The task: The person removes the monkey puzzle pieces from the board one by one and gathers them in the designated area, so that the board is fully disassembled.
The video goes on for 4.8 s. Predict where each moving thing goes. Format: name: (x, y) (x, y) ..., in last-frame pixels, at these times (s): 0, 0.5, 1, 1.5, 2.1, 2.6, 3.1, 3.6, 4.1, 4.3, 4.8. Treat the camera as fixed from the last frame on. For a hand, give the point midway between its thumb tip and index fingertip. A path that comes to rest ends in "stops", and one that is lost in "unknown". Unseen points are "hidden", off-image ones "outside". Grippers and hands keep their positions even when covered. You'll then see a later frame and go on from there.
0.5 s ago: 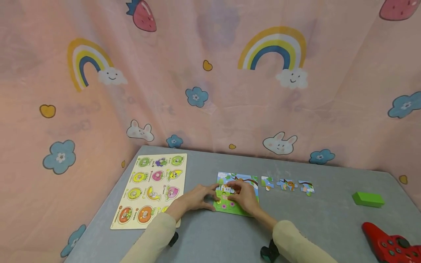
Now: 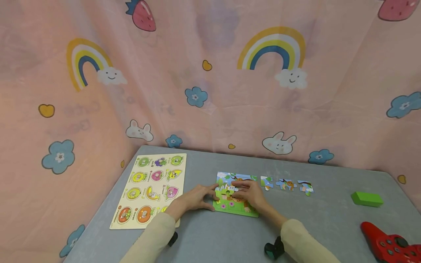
puzzle piece with white house: (227, 190) (237, 188) (250, 191) (264, 195) (269, 197) stops
right hand: (238, 188) (246, 187) (257, 190) (271, 192) (277, 195) (276, 197) (277, 198) (279, 191) (267, 188) (260, 189) (249, 189)

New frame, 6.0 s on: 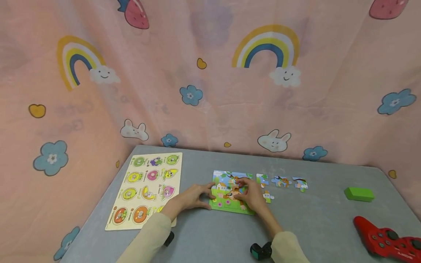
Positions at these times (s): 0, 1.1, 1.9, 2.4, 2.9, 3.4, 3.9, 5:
puzzle piece with monkey body: (232, 191) (240, 190) (260, 194) (272, 196) (282, 197) (285, 196) stops
right hand: (240, 189) (249, 187) (267, 190) (279, 192) (291, 193) (293, 194) (293, 195) (298, 189)

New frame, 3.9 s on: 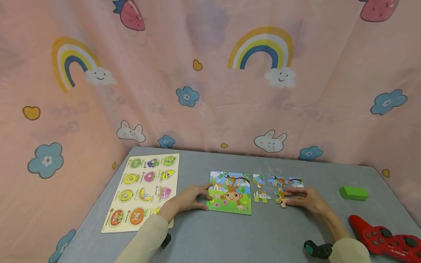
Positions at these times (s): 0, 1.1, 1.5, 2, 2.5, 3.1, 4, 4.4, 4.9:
right hand: (290, 194) (294, 189) (287, 187) (271, 191) (252, 194) stops

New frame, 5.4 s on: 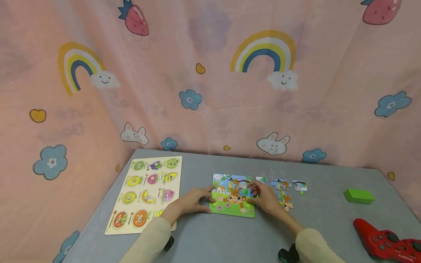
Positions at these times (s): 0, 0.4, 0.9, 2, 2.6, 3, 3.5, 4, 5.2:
puzzle piece with monkey eye and tree: (247, 194) (245, 193) (249, 193) (281, 196) (300, 201) (306, 203) stops
right hand: (252, 193) (250, 194) (258, 191) (288, 194) (308, 200) (316, 201) (314, 200) (317, 202) (261, 202)

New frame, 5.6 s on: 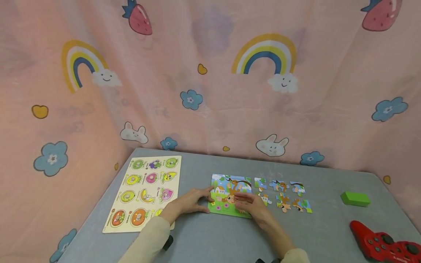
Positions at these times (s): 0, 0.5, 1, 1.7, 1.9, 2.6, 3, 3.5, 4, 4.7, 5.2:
green corner puzzle piece with flowers: (216, 206) (216, 206) (216, 205) (216, 203) (217, 202) (217, 201) (218, 200) (225, 200) (243, 205) (262, 215) (262, 218)
left hand: (218, 207) (217, 206) (219, 198) stops
right hand: (240, 198) (228, 201) (224, 202) (224, 202) (225, 202) (225, 201) (232, 200) (241, 199) (252, 204) (270, 212) (271, 216)

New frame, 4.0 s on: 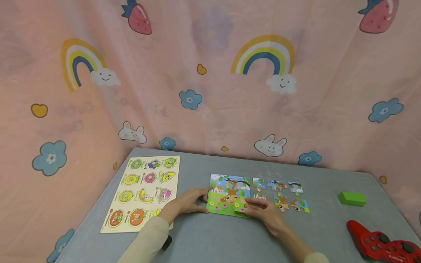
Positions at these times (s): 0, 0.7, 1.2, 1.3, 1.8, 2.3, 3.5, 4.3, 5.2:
green corner puzzle piece with flowers: (241, 205) (260, 215) (261, 217) stops
right hand: (251, 204) (269, 211) (269, 216) (269, 216) (269, 218) (268, 206) (237, 202) (236, 205) (242, 200)

